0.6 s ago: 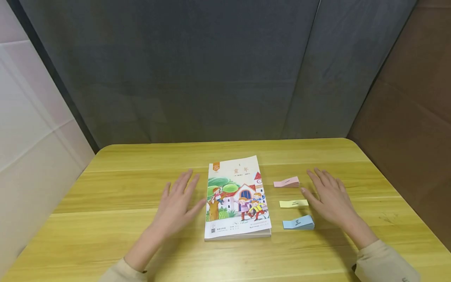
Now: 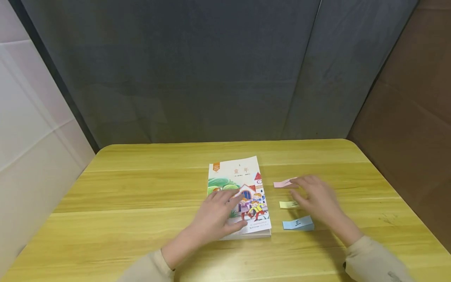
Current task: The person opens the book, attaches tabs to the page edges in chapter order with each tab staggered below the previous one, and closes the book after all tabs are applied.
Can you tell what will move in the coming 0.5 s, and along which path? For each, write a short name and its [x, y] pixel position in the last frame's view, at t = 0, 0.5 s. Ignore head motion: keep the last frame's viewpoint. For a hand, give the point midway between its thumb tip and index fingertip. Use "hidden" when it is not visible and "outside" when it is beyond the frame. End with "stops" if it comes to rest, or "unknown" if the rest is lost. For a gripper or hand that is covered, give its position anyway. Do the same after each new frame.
left hand: [235, 208] [245, 218]
right hand: [280, 186] [268, 196]

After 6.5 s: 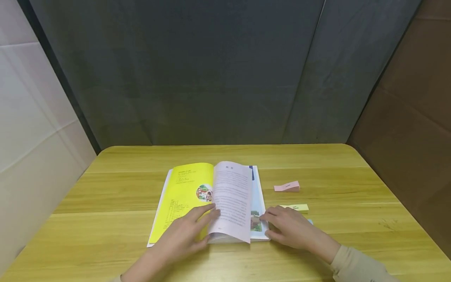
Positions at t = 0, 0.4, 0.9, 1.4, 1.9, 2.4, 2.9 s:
left hand: [205, 222] [195, 213] [186, 211] [198, 218] [216, 225] [210, 223] [206, 221]

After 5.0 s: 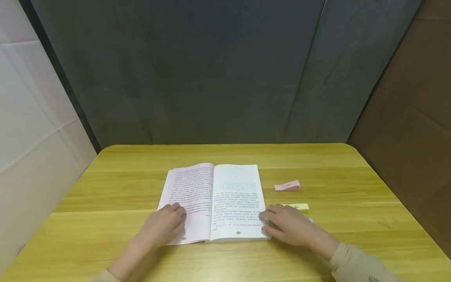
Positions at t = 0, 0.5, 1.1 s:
right hand: [252, 221] [240, 206] [206, 180]

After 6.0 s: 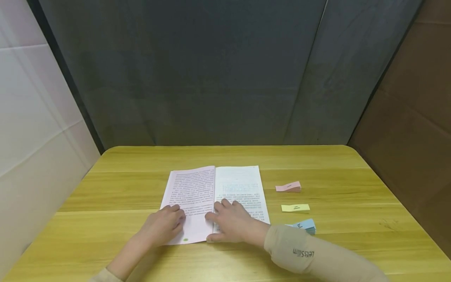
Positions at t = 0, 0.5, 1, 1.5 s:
right hand: [198, 228] [198, 228] [202, 223] [222, 215]

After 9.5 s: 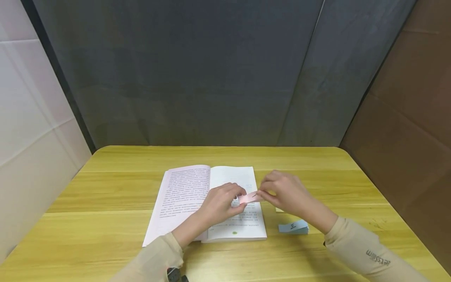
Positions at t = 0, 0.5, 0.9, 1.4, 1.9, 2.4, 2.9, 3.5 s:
pink sticky tab pad: [251, 197] [251, 199] [250, 201] [250, 201] [250, 201] [250, 202] [250, 204] [243, 211]
single pink sticky tab: hidden hidden hidden [250, 200] [251, 199] [252, 199] [251, 198] [254, 184]
left hand: [235, 199] [235, 200] [235, 200] [235, 201] [236, 200] [238, 201] [236, 204] [225, 211]
right hand: [249, 194] [248, 195] [250, 198] [247, 198] [247, 199] [249, 199] [250, 196] [255, 185]

